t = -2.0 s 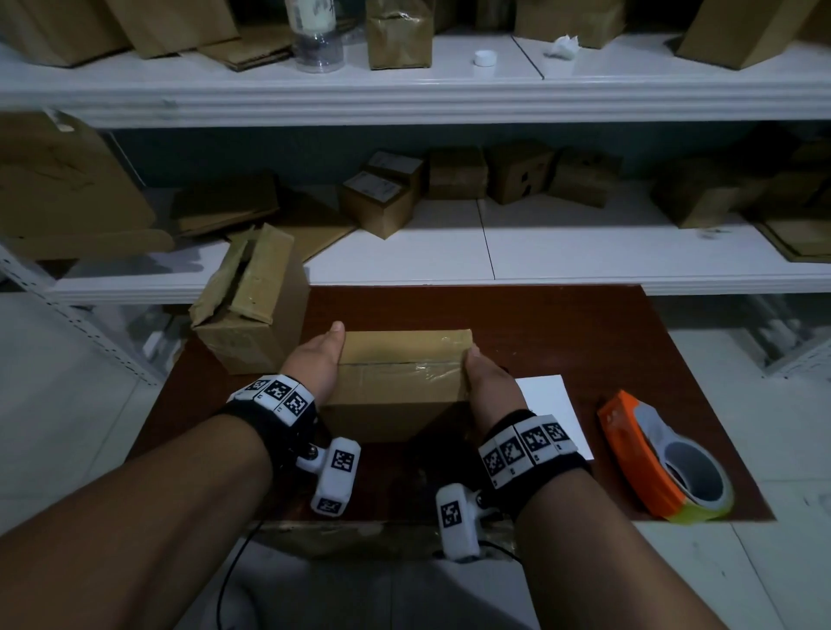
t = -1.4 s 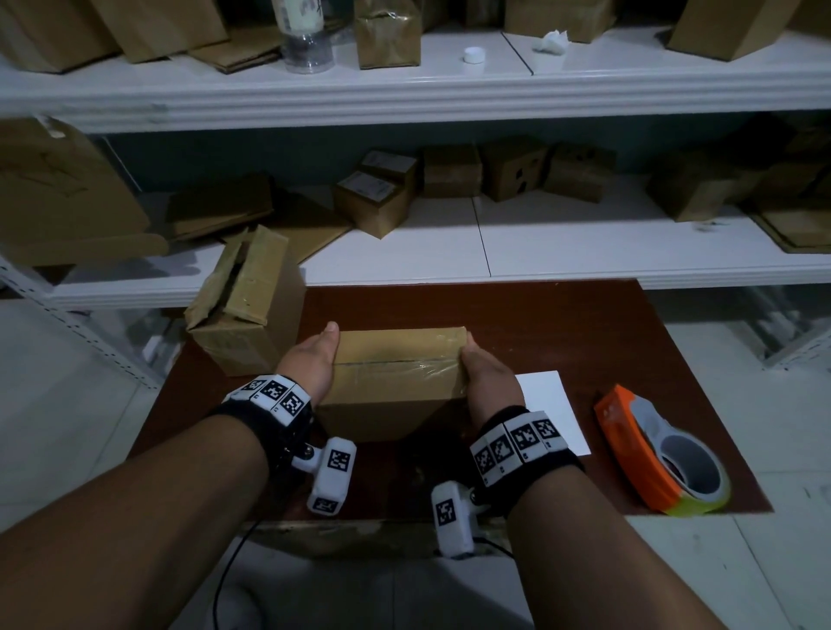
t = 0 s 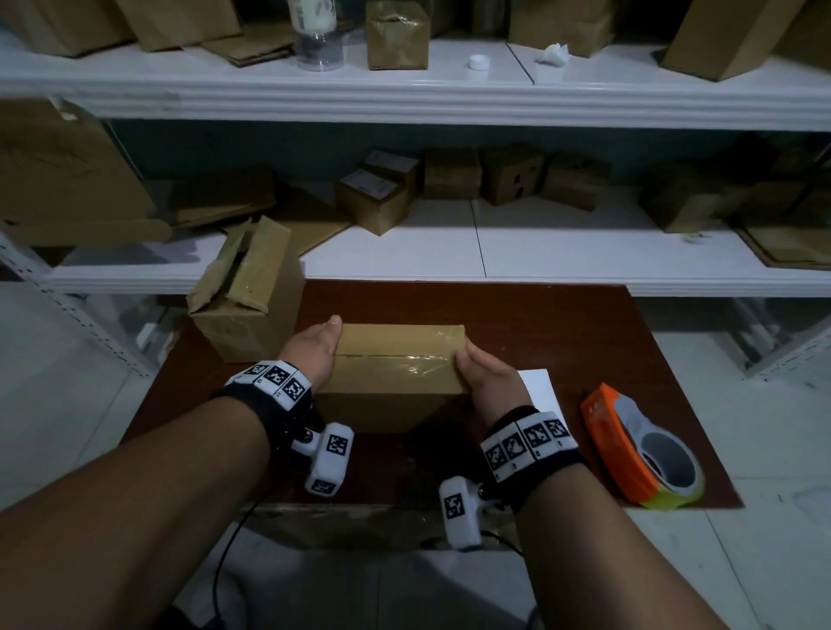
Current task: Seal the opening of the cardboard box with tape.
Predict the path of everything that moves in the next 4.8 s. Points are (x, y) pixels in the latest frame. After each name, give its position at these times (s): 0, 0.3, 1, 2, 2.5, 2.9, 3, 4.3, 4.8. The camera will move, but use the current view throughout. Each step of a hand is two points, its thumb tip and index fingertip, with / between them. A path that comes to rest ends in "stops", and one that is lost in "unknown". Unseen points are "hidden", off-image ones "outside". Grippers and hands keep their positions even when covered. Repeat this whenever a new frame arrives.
small closed cardboard box: (393, 373) (398, 376) (430, 422) (456, 408) (519, 477) stops
orange tape dispenser with tape roll: (641, 448) (641, 448) (622, 431) (622, 401) (504, 432) (495, 442) (494, 440) (539, 421) (567, 411)
left hand: (338, 321)/(330, 332) (309, 320)/(301, 323) (454, 418)/(441, 342) (446, 409)/(429, 339) (460, 361)/(466, 391) (438, 402)/(446, 425) (433, 400)/(438, 422) (379, 365)/(386, 383) (571, 481)/(541, 492)
right hand: (448, 353)/(451, 337) (464, 364)/(456, 364) (670, 389)/(648, 412) (672, 394)/(652, 396) (512, 431)/(515, 417) (497, 450)/(509, 422) (492, 448)/(509, 427) (540, 425)/(556, 403) (567, 398)/(596, 404)

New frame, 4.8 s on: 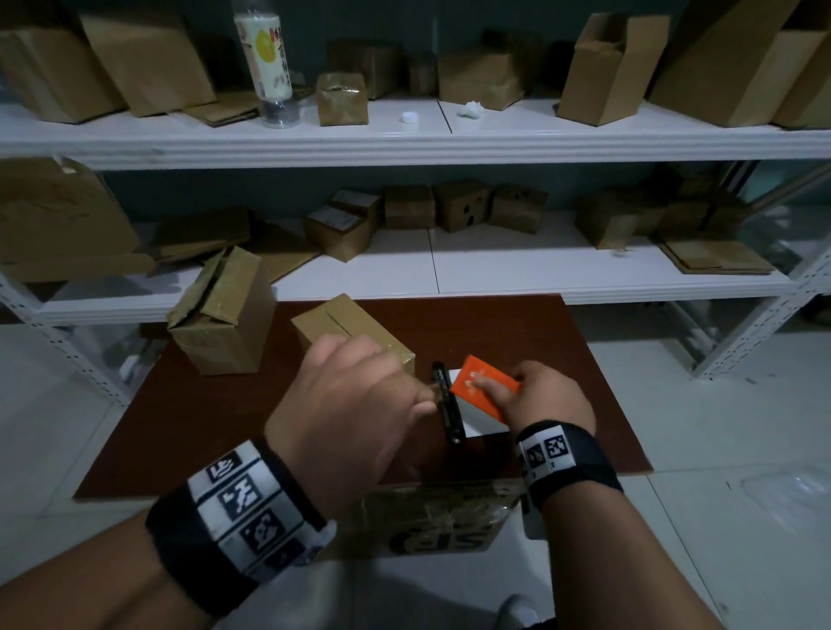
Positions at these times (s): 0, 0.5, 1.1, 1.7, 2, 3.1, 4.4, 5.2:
small closed cardboard box: (349, 334) (349, 334) (349, 334) (349, 334) (349, 334) (349, 334) (347, 308) (339, 333)
orange tape dispenser with tape roll: (486, 388) (526, 399) (552, 416) stops
left hand: (427, 397)/(418, 415) (369, 395)/(370, 383) (359, 384)/(364, 374) (352, 400)/(346, 373) (353, 399)/(347, 403) (366, 393)/(347, 386) (377, 388)/(351, 373) (342, 399)/(345, 381)
right hand: (478, 373)/(507, 381) (529, 409)/(546, 409) (401, 399)/(400, 376) (433, 380)/(440, 380) (429, 365)/(435, 370) (419, 355)/(425, 359) (412, 354)/(418, 360) (395, 387)/(406, 350)

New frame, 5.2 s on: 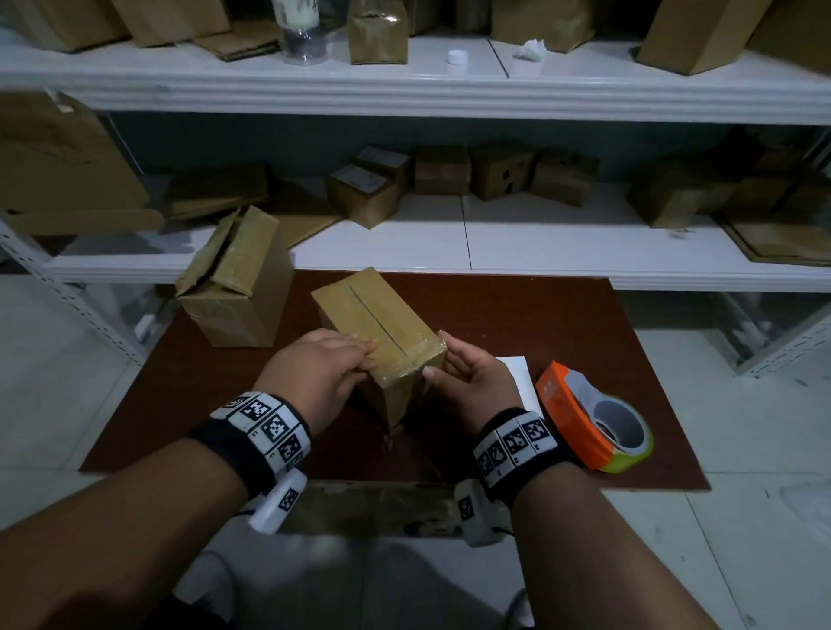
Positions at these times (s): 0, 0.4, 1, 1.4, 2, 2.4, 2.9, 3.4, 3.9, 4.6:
left hand: (365, 390)/(370, 370) (385, 376)/(376, 371) (395, 369)/(375, 375) (389, 364)/(373, 379) (390, 396)/(379, 368) (391, 399)/(380, 364) (389, 398)/(380, 359) (389, 397)/(381, 354) stops
right hand: (425, 379)/(438, 336) (438, 362)/(443, 349) (435, 348)/(444, 336) (443, 336)/(445, 330) (441, 333)/(425, 353) (435, 383)/(432, 356) (435, 369)/(427, 376) (442, 350)/(429, 388) (449, 360)/(440, 381) (417, 378)/(429, 358)

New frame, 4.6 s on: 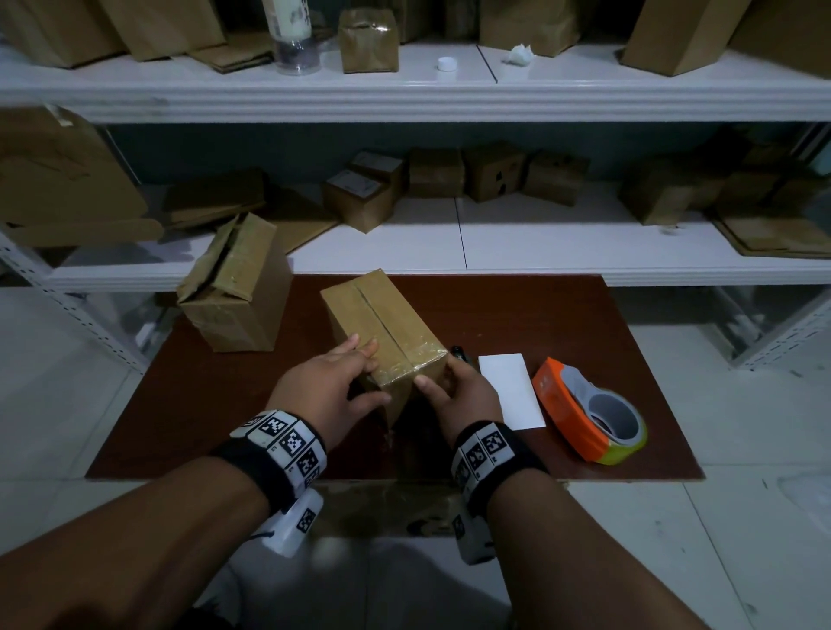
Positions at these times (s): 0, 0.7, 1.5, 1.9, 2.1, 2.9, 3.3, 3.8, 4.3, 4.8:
small closed cardboard box: (383, 340) (371, 320) (373, 349) (380, 364) (369, 355) (378, 375) stops
orange tape dispenser with tape roll: (590, 412) (590, 412) (590, 412) (590, 412) (590, 412) (565, 393) (568, 337) (434, 367) (434, 376) (433, 377)
left hand: (388, 397)/(379, 352) (345, 317)/(319, 286) (365, 375)/(357, 330) (374, 392)/(365, 347) (373, 370)/(357, 340) (309, 318)/(295, 317) (292, 310)/(285, 321) (382, 311)/(390, 341) (377, 340)/(389, 359) (350, 332)/(365, 340)
right hand: (415, 377)/(427, 357) (372, 379)/(419, 332) (444, 340)/(472, 331) (440, 349)/(431, 380) (458, 333)/(448, 368) (573, 411)/(593, 397) (589, 352)/(594, 341) (438, 358)/(448, 349) (433, 370)/(454, 364) (433, 375)/(450, 364)

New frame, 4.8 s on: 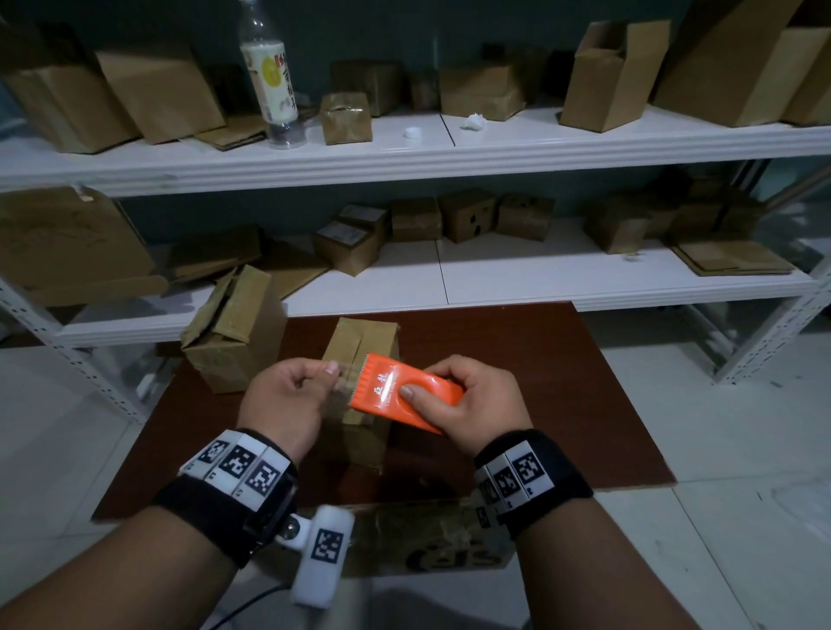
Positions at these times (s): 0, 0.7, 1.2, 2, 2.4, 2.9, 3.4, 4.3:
orange tape dispenser with tape roll: (405, 394) (416, 398) (416, 405) (415, 406) (426, 403) (423, 394) (524, 387) (538, 414)
left hand: (333, 360)/(346, 365) (329, 370)/(325, 374) (324, 374)/(321, 381) (319, 380)/(316, 385) (294, 367)/(291, 375) (415, 429)/(399, 446) (353, 396)/(352, 395) (231, 403)/(231, 398)
right hand: (405, 391)/(421, 382) (414, 396)/(430, 383) (414, 401)/(430, 387) (412, 404)/(425, 386) (426, 399)/(442, 388) (417, 385)/(439, 379) (526, 406)/(537, 395) (328, 425)/(328, 413)

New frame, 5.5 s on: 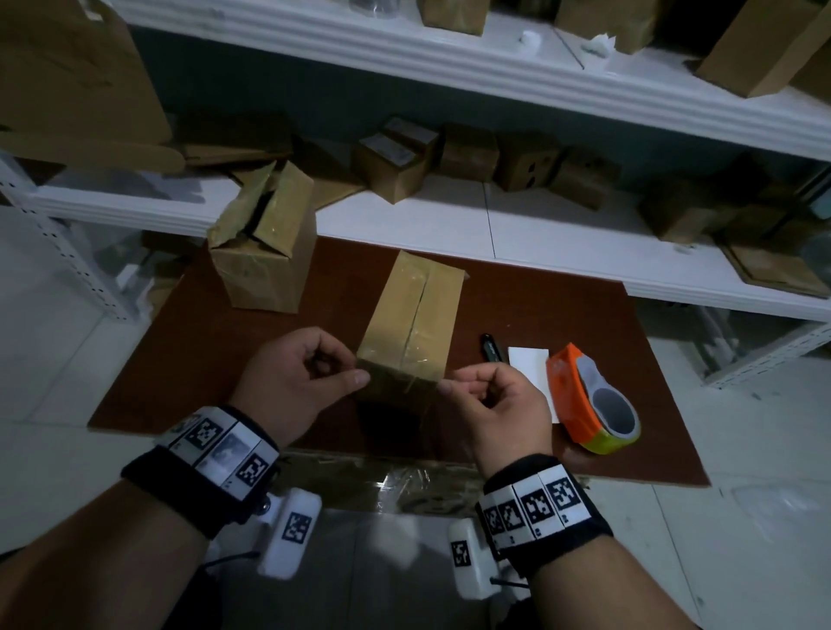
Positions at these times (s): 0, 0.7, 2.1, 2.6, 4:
left hand: (365, 377)/(350, 367) (358, 366)/(370, 345) (396, 394)/(363, 330) (374, 386)/(365, 329) (347, 330)/(363, 334)
right hand: (443, 385)/(457, 381) (435, 387)/(450, 377) (422, 393)/(439, 368) (449, 390)/(445, 376) (471, 349)/(441, 340)

